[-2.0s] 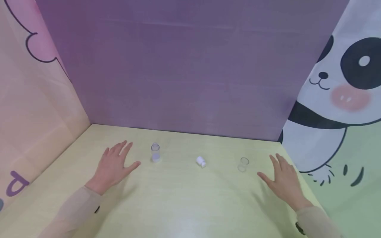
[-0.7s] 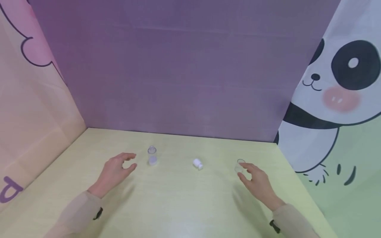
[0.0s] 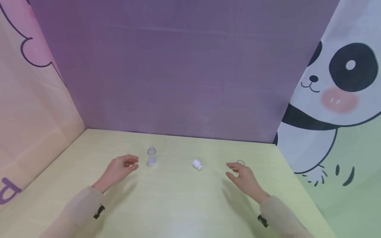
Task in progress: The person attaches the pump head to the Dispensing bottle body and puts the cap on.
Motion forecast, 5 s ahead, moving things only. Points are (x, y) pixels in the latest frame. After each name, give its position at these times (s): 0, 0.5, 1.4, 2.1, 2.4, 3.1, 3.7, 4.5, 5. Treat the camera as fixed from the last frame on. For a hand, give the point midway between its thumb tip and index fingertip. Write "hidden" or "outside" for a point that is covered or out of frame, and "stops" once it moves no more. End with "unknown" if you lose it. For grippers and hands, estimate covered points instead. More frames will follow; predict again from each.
clear dispensing bottle body: (152, 157) (152, 157) (152, 157) (152, 156) (152, 156) (152, 156) (153, 157) (157, 155) (163, 155)
white pump head: (198, 165) (198, 165) (198, 165) (197, 164) (197, 164) (197, 165) (199, 164) (204, 159) (205, 160)
left hand: (139, 161) (141, 161) (150, 158) (152, 159) (152, 159) (154, 158) (154, 158) (159, 157) (162, 156)
right hand: (227, 169) (216, 166) (202, 165) (197, 166) (196, 166) (196, 166) (197, 165) (203, 160) (204, 160)

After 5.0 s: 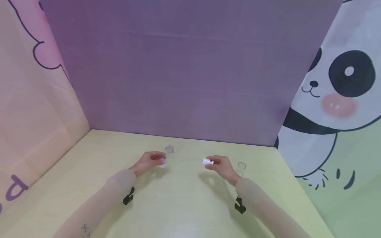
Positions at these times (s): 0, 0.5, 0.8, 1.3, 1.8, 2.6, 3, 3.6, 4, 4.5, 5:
clear dispensing bottle body: (166, 156) (170, 159) (172, 161) (174, 164) (178, 164) (180, 166) (182, 166) (183, 167) stops
left hand: (165, 157) (169, 160) (171, 161) (173, 164) (178, 164) (180, 166) (181, 166) (183, 167) stops
right hand: (206, 162) (210, 160) (210, 160) (211, 161) (211, 158) (208, 158) (208, 156) (205, 157) (203, 157) (201, 157) (199, 157)

